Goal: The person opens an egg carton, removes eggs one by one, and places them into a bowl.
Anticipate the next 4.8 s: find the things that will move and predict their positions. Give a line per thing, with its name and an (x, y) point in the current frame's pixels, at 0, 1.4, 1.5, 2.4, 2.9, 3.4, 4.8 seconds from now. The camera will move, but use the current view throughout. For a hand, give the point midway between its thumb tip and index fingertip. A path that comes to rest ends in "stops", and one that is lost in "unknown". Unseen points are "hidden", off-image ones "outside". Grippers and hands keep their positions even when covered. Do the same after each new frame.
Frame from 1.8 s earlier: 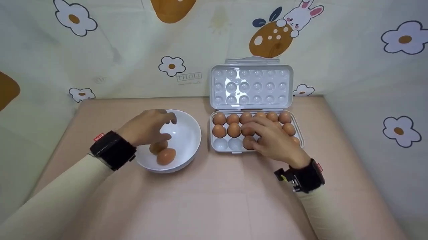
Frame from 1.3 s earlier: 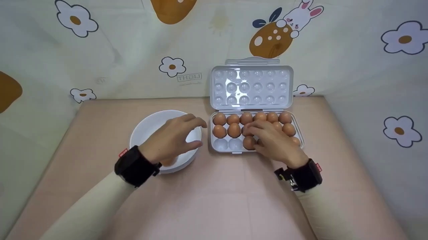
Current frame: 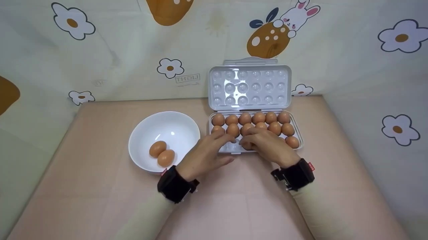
brown egg: (247, 143) (234, 135) (234, 136) (221, 132) (189, 119) (174, 124) (170, 139)
left hand: (232, 153) (231, 139) (232, 139) (220, 133) (188, 122) (173, 127) (169, 141)
right hand: (243, 148) (234, 133) (233, 134) (237, 136) (247, 133) (247, 133) (247, 138)

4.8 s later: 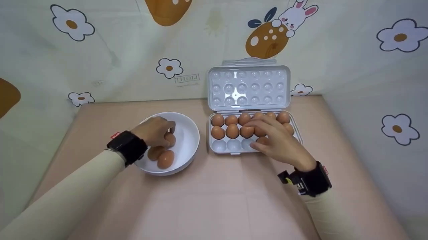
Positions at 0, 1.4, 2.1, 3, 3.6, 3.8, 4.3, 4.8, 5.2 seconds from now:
brown egg: (262, 142) (262, 142) (262, 142) (262, 143) (261, 142) (262, 140) (250, 132) (241, 135) (237, 137)
left hand: (168, 141) (204, 133) (233, 150) (236, 152) (235, 151) (235, 148) (234, 140) stops
right hand: (246, 138) (255, 138) (256, 141) (260, 146) (259, 144) (258, 141) (249, 132) (238, 134) (236, 137)

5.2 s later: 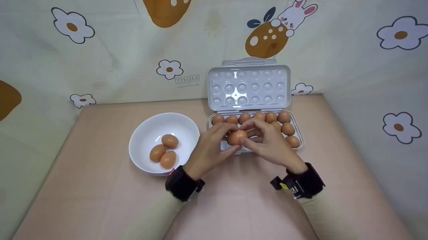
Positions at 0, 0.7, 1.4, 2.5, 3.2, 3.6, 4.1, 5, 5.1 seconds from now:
brown egg: (237, 137) (221, 135) (181, 121) (161, 132) (160, 140) stops
left hand: (237, 139) (221, 134) (181, 125) (160, 134) (161, 141) (161, 143) (177, 133) (228, 148) (230, 149)
right hand: (237, 137) (241, 137) (255, 139) (260, 140) (260, 141) (262, 141) (268, 137) stops

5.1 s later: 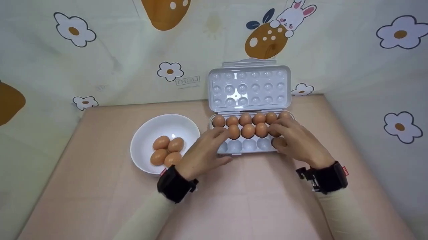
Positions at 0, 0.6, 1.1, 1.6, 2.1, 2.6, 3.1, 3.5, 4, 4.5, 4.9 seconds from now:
brown egg: (278, 143) (278, 143) (277, 142) (276, 142) (269, 134) (248, 139) (242, 141) (237, 141) (210, 130) (178, 127) (167, 129)
left hand: (231, 150) (238, 153) (238, 153) (237, 152) (236, 146) (238, 143) (240, 143) (237, 142) (210, 132) (177, 131) (167, 132)
right hand: (269, 139) (275, 143) (275, 144) (275, 143) (264, 136) (246, 138) (241, 141) (244, 139) (251, 135) (258, 130) (262, 129)

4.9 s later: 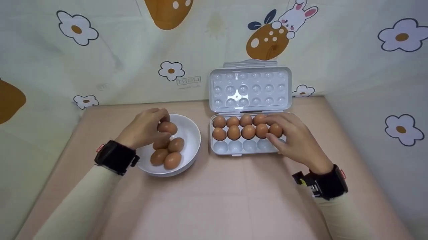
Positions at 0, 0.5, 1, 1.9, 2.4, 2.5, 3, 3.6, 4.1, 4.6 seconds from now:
brown egg: (167, 128) (164, 132) (167, 133) (168, 138) stops
left hand: (167, 132) (163, 134) (167, 135) (167, 141) (178, 132) (183, 131) (207, 136) (229, 149) (238, 153) (236, 152)
right hand: (263, 129) (264, 130) (265, 130) (265, 132) (277, 134) (280, 134) (288, 138) (288, 143) stops

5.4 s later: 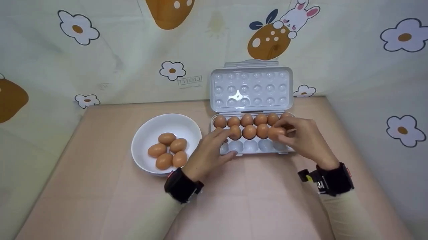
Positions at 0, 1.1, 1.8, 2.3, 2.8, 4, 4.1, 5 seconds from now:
brown egg: (277, 134) (241, 145) (210, 134) (185, 127) (176, 125) (178, 132) (178, 133) (181, 135)
left hand: (234, 145) (239, 146) (208, 137) (184, 131) (173, 129) (176, 135) (176, 136) (180, 134)
right hand: (273, 134) (241, 145) (243, 142) stops

